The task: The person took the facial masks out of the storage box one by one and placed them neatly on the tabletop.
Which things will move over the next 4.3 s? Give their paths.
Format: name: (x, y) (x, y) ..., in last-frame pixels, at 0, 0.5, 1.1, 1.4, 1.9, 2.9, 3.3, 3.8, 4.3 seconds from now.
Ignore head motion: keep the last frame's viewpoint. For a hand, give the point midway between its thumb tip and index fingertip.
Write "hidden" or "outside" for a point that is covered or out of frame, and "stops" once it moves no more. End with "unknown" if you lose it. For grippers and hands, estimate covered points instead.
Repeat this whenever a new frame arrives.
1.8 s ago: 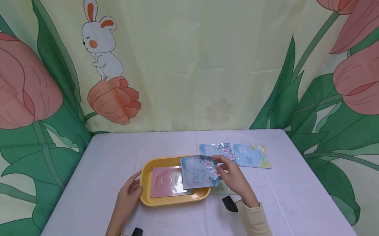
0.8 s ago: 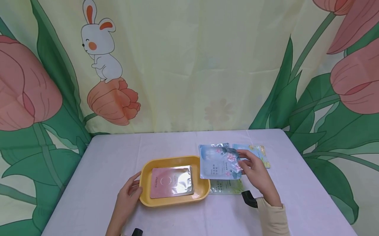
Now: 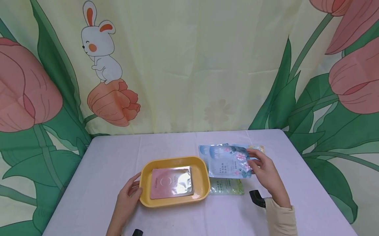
blue floral facial mask packet: (230, 162) (236, 163) (243, 164) (246, 165) (252, 167) (256, 171) (257, 171) (256, 173) (255, 175)
right hand: (250, 156) (255, 157) (263, 159) (266, 159) (270, 161) (275, 166) stops

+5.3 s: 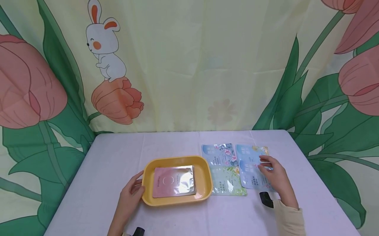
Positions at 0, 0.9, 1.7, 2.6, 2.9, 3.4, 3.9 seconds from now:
right hand: (262, 163) (238, 161) (220, 162) (204, 167) (200, 169) (195, 172) (191, 176)

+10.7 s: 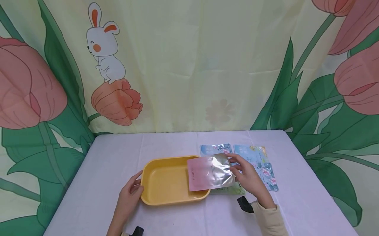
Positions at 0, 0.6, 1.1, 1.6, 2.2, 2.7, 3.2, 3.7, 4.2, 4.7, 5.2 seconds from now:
pink and silver facial mask packet: (211, 173) (220, 171) (227, 170) (234, 171) (238, 177) (237, 183) (236, 193) (233, 200) (232, 203) (232, 207) hidden
right hand: (230, 163) (241, 162) (248, 161) (256, 162) (258, 167) (255, 172) (252, 179) (250, 189) (250, 194) (250, 197) unknown

